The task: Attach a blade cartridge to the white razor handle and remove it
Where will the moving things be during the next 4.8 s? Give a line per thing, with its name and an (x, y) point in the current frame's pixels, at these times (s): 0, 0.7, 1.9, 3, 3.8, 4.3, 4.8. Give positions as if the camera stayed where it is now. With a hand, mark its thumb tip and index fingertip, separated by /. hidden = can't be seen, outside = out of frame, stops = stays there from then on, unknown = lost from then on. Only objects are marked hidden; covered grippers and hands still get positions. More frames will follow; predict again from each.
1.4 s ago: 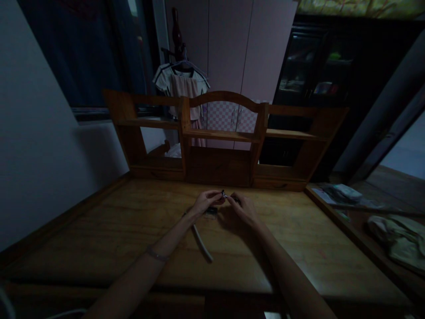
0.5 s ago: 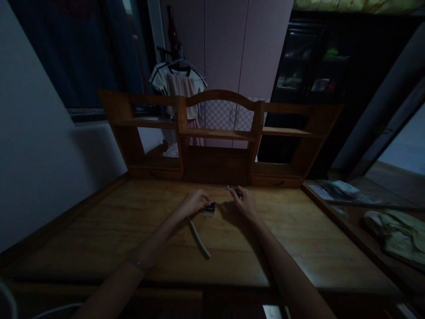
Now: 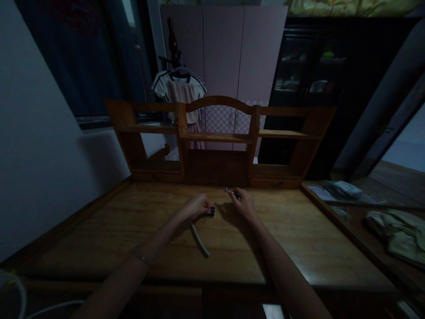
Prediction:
long white plastic handle: (199, 239) (198, 240) (209, 182) (220, 189) stops
left hand: (210, 212)/(210, 210) (204, 218)/(199, 216) (205, 190)/(207, 184) (210, 197)/(217, 188) stops
right hand: (231, 192)/(233, 195) (231, 193)/(233, 196) (234, 192)/(233, 190) (232, 194)/(237, 201) (237, 192)/(241, 199) stops

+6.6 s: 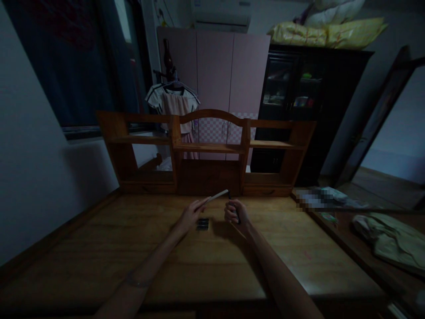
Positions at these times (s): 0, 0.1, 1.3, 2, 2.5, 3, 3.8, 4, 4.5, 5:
right hand: (232, 201)/(236, 209) (232, 201)/(236, 209) (232, 202)/(236, 210) (232, 201)/(236, 209) (232, 201)/(235, 209) (231, 202)/(235, 210) (232, 201)/(236, 209) (231, 202)/(235, 210) (229, 201)/(228, 201) (230, 204)/(228, 208)

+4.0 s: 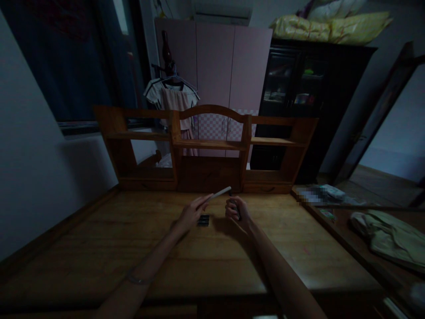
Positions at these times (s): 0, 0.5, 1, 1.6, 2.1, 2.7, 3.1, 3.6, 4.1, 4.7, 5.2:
right hand: (232, 198)/(235, 206) (230, 198)/(228, 198) (230, 201)/(228, 204) (232, 201)/(230, 205) (231, 202)/(229, 203) (232, 202)/(229, 206) stops

